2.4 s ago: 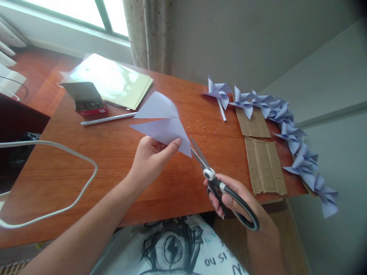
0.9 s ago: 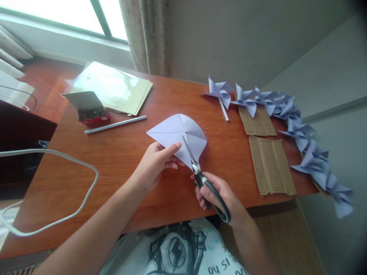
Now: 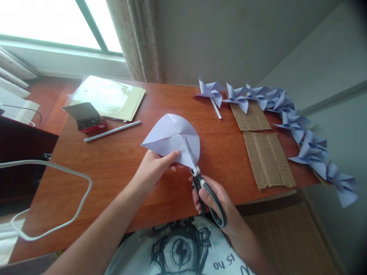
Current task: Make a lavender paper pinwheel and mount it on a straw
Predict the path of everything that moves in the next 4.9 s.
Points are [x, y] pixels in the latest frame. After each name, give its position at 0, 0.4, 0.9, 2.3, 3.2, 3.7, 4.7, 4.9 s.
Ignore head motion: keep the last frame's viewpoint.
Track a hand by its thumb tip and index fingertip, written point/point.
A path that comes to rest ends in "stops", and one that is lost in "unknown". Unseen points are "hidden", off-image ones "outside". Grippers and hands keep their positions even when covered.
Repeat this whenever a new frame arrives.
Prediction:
lavender paper square: [175, 137] [172, 134] [173, 132] stops

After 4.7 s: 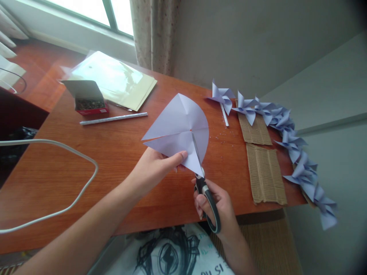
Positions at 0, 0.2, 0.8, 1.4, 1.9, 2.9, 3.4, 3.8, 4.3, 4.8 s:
lavender paper square: [183, 131] [183, 131] [187, 133] [189, 134] [174, 123] [196, 151] [196, 136] [179, 123] [175, 123] [179, 128]
black and white scissors: [200, 175] [201, 176] [203, 176] [203, 176] [198, 177] [241, 144] [237, 143] [218, 158] [200, 181] [198, 176]
left hand: [190, 153]/[183, 162] [190, 153]/[183, 162] [191, 156]/[183, 165] [192, 158]/[184, 167] [181, 146]/[174, 156] [177, 141]/[173, 152] [203, 163]/[202, 166] [182, 146]/[180, 154] [182, 144]/[180, 152] [186, 148]/[184, 157]
right hand: [196, 194]/[191, 184] [198, 199]/[191, 185] [199, 196]/[191, 184] [194, 194]/[191, 186] [197, 207]/[190, 187] [220, 162]/[224, 152] [211, 151]/[217, 152] [207, 176]/[208, 164] [201, 207]/[193, 185] [197, 202]/[191, 183]

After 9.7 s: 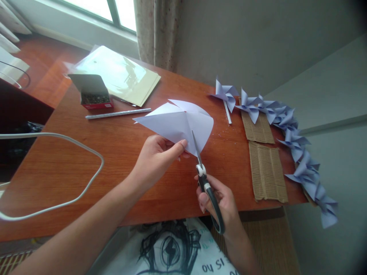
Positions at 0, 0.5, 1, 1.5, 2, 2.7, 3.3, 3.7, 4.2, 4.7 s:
lavender paper square: [182, 124] [181, 124] [185, 128] [185, 128] [185, 128] [185, 127] [183, 128] [184, 131] [186, 135] [188, 135]

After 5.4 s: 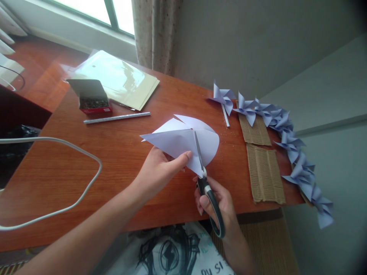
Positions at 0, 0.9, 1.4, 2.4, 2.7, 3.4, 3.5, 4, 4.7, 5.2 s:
left hand: [195, 152]/[191, 154] [195, 152]/[190, 151] [195, 152]/[192, 149] [195, 151]/[192, 149] [195, 151]/[191, 150] [194, 154]/[193, 156] [194, 154]/[194, 154] [193, 152]/[192, 150] [191, 149]/[188, 145] [200, 158]/[196, 152]
right hand: [199, 197]/[193, 182] [199, 197]/[193, 183] [198, 197]/[193, 184] [198, 195]/[191, 184] [200, 198]/[192, 184] [201, 195]/[195, 186] [200, 195]/[195, 184] [200, 194]/[196, 185] [206, 201]/[192, 186] [206, 197]/[197, 192]

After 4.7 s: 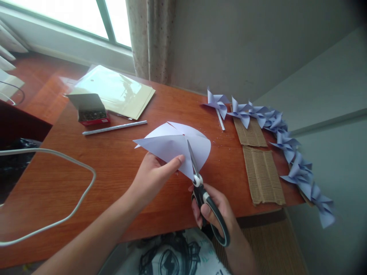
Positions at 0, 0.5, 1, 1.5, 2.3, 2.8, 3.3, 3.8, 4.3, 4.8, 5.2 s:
lavender paper square: [179, 145] [186, 151] [189, 147] [174, 138] [197, 153] [186, 143] [187, 139] [189, 139] [168, 128] [172, 133] [171, 134]
black and white scissors: [198, 181] [200, 178] [202, 177] [212, 175] [246, 150] [231, 155] [230, 152] [234, 151] [204, 184] [195, 181] [196, 181]
left hand: [186, 155]/[184, 152] [194, 164]/[191, 158] [195, 165]/[192, 161] [173, 147]/[170, 152] [173, 146]/[182, 157] [193, 161]/[189, 144] [192, 159]/[190, 151] [196, 162]/[189, 168] [178, 146]/[174, 153] [183, 150]/[179, 158] [183, 150]/[180, 160]
right hand: [202, 206]/[190, 192] [202, 201]/[195, 197] [202, 203]/[195, 199] [210, 202]/[202, 185] [225, 164]/[229, 154] [206, 164]/[218, 155] [206, 162]/[218, 153] [212, 160]/[218, 153] [206, 205]/[198, 188] [195, 207]/[189, 189] [196, 206]/[189, 188]

